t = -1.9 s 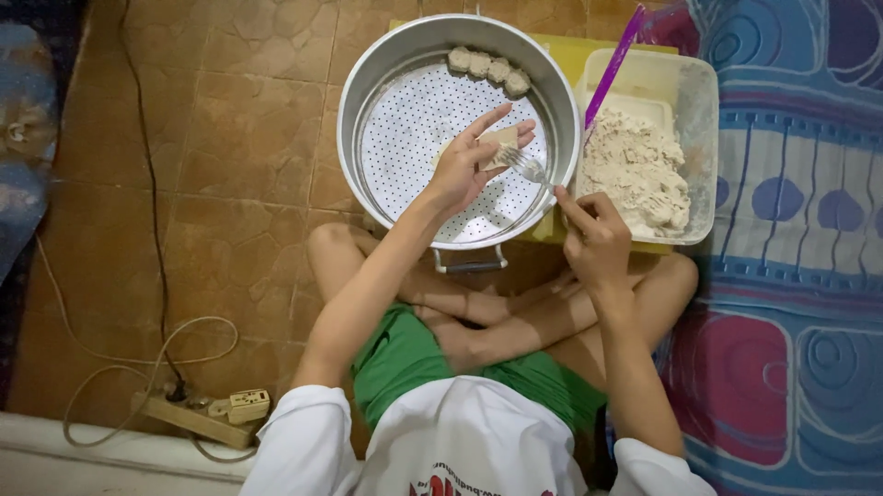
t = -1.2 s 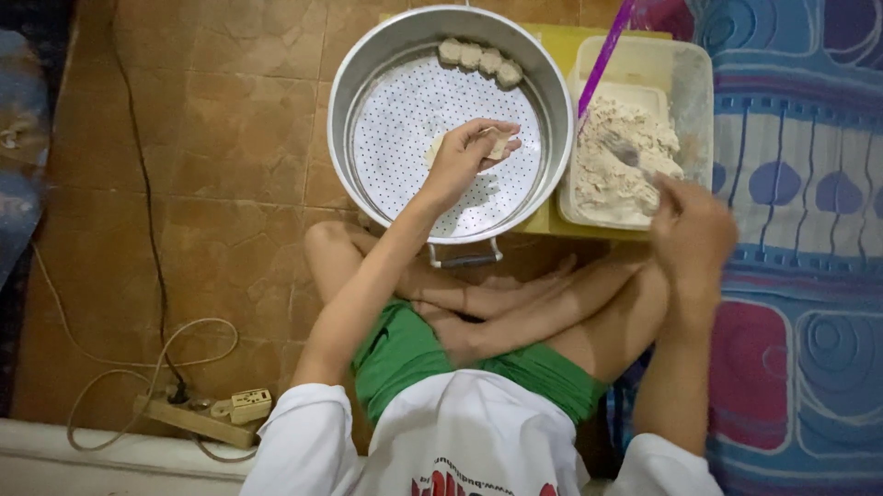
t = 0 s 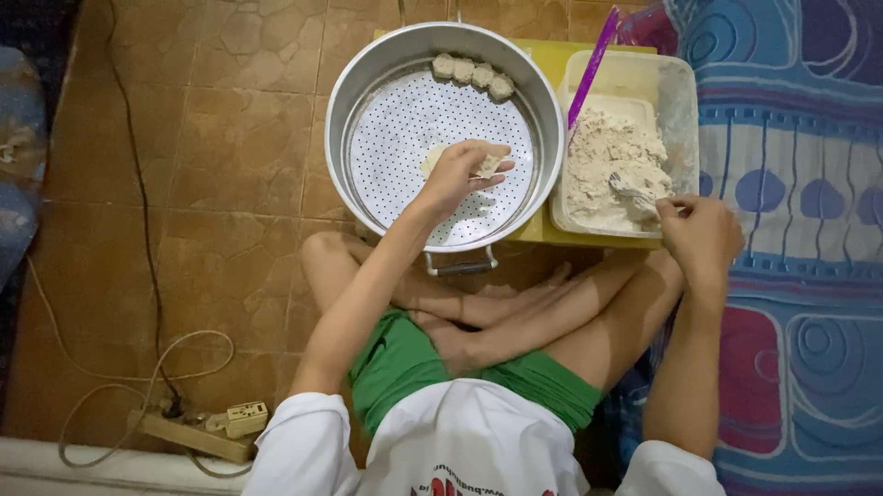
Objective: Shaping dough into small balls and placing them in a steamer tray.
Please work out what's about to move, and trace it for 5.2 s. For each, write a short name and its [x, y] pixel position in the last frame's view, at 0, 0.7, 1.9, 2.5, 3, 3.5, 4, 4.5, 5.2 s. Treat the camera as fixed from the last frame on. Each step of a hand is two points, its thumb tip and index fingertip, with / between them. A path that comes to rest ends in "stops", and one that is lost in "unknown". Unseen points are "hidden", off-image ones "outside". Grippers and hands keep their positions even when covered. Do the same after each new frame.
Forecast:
metal fork: [643, 197] [642, 181] [523, 181] [533, 180] [528, 179] [549, 178] [660, 196] [655, 190] [647, 177]
left hand: [486, 152]/[505, 153] [479, 150]/[502, 130] [487, 147]/[499, 115] [485, 147]/[497, 112] [488, 150]/[502, 137] [480, 149]/[491, 129] stops
right hand: [664, 205]/[673, 205] [655, 200]/[659, 189] [551, 218]/[538, 196] [567, 222]/[549, 196] [568, 217]/[549, 195] [580, 222]/[565, 204] [688, 208]/[697, 203] [669, 192]/[680, 188] [664, 196]/[671, 185]

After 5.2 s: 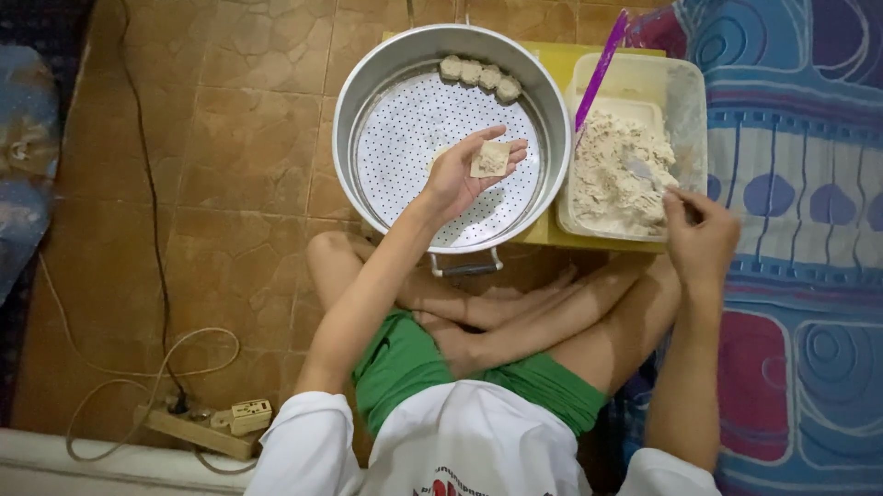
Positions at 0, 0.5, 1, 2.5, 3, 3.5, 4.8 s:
metal fork: [653, 180] [519, 180] [526, 180] [535, 170] [516, 180] [511, 178] [674, 214]
left hand: [479, 141]/[501, 129] [487, 140]/[507, 125] [493, 147]/[499, 115] [488, 146]/[507, 133] [481, 142]/[494, 109] [479, 142]/[486, 108] [492, 158]/[496, 127]
right hand: [669, 200]/[676, 189] [550, 215]/[533, 194] [559, 224]/[541, 197] [584, 201]/[558, 182] [554, 216]/[535, 196] [549, 218]/[530, 195] [708, 232]/[719, 222]

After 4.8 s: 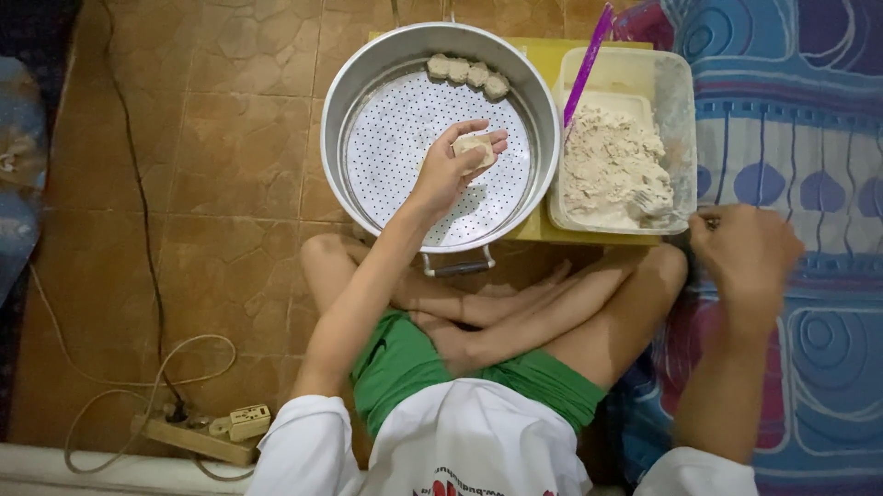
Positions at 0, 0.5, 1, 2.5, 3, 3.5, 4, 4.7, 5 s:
metal fork: [665, 207] [648, 205] [647, 200] [514, 180] [519, 180] [528, 176] [523, 165] [507, 174] [501, 175]
left hand: [481, 156]/[485, 124] [482, 157]/[487, 127] [467, 139]/[485, 121] [485, 151]/[477, 106] [481, 148]/[475, 103] [473, 144]/[475, 99] [469, 134]/[482, 121] [465, 129]/[479, 108] [461, 128]/[476, 109]
right hand: [699, 224]/[710, 214] [674, 214]/[677, 209] [668, 211]/[677, 214] [551, 215]/[534, 195] [559, 219]/[538, 196] [563, 211]/[549, 195] [564, 199]/[546, 182] [541, 212]/[524, 191] [536, 211]/[521, 192]

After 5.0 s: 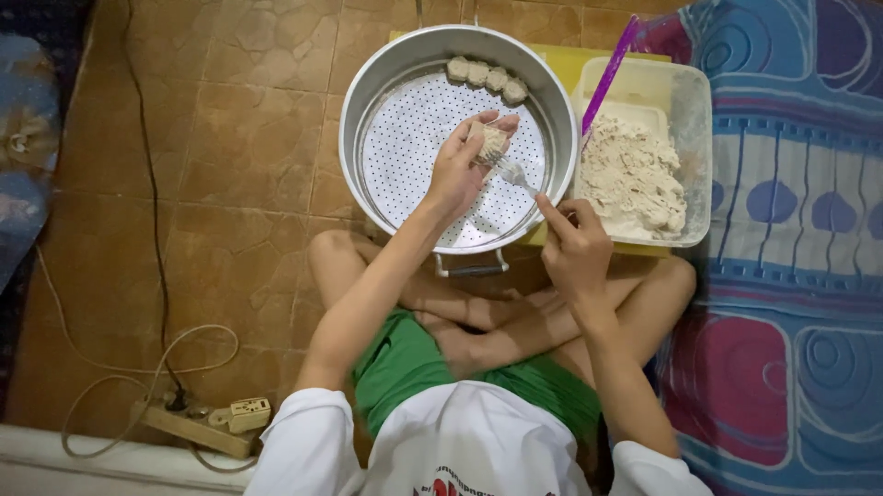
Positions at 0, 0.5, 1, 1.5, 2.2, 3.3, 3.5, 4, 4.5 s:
metal fork: [517, 178] [532, 170] [526, 169] [516, 175] [526, 169] [677, 228] [661, 221] [654, 222] [650, 222]
left hand: [479, 131]/[494, 112] [480, 137]/[485, 125] [487, 138]/[482, 102] [480, 137]/[478, 99] [485, 135]/[493, 114] [491, 141]/[503, 134] [492, 149]/[502, 134] stops
right hand: [551, 215]/[537, 196] [574, 209]/[556, 191] [558, 211]/[546, 190] [555, 217]/[540, 197] [563, 209]/[547, 189] [707, 234]/[716, 225] [692, 228]/[698, 232] [680, 234]/[688, 222] [680, 233]/[689, 225]

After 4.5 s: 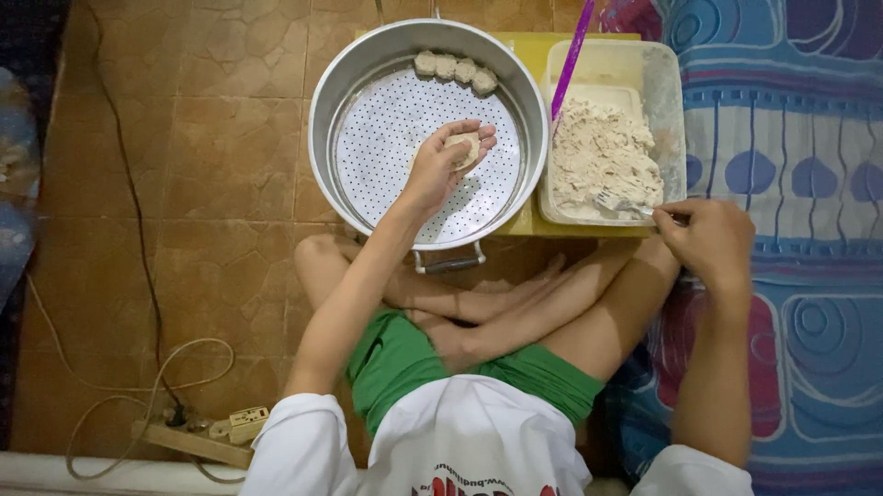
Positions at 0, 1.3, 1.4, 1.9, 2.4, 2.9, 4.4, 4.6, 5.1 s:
metal fork: [631, 205] [625, 176] [588, 168] [506, 172] [523, 169] [513, 170] [510, 164] [495, 169] [482, 175]
left hand: [467, 147]/[476, 124] [458, 132]/[483, 124] [454, 124]/[486, 121] [474, 141]/[488, 111] [472, 144]/[478, 105] [475, 146]/[484, 107] [461, 137]/[468, 113] [460, 132]/[468, 95] [449, 130]/[451, 87]
right hand: [661, 215]/[670, 206] [648, 200]/[649, 186] [613, 200]/[614, 187] [535, 202]/[523, 188] [556, 198]/[547, 189] [549, 198]/[539, 190] [552, 192]/[537, 181] [532, 202]/[516, 189] [521, 209]/[503, 193]

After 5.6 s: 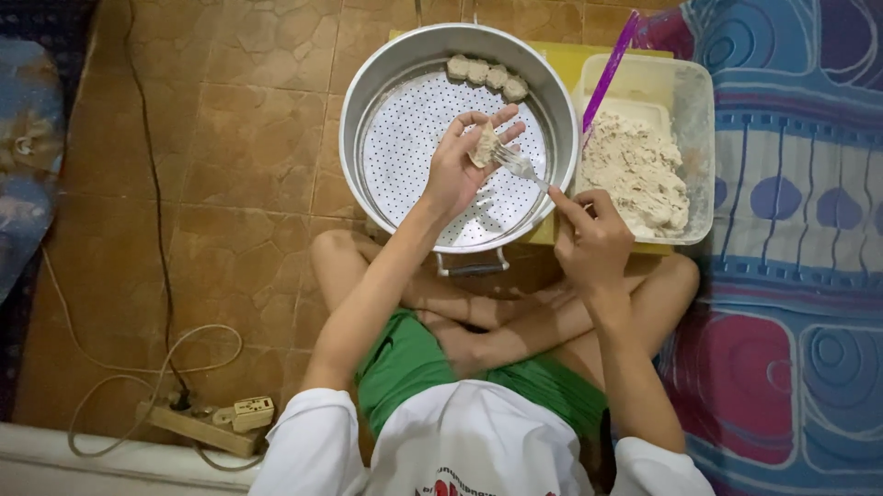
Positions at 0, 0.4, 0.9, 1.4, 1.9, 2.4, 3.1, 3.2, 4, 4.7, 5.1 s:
metal fork: [527, 171] [515, 176] [509, 179] [527, 168] [519, 174] [508, 178] [646, 177] [651, 181] [625, 206] [588, 168] [523, 175]
left hand: [476, 132]/[484, 114] [477, 129]/[483, 103] [473, 125]/[479, 96] [480, 134]/[493, 110] [479, 130]/[486, 96] [478, 129]/[487, 97] [480, 135]/[500, 123] [488, 151]/[497, 123] [489, 150]/[498, 124] [482, 124]/[513, 120] [490, 136]/[510, 113]
right hand: [562, 205]/[549, 191] [551, 215]/[534, 196] [549, 218]/[533, 199] [568, 202]/[551, 187] [552, 214]/[540, 195] [546, 217]/[530, 199] [683, 198]/[683, 184] [684, 194]/[695, 185] [656, 212]/[665, 208] [616, 205]/[612, 188] [555, 213]/[539, 191]

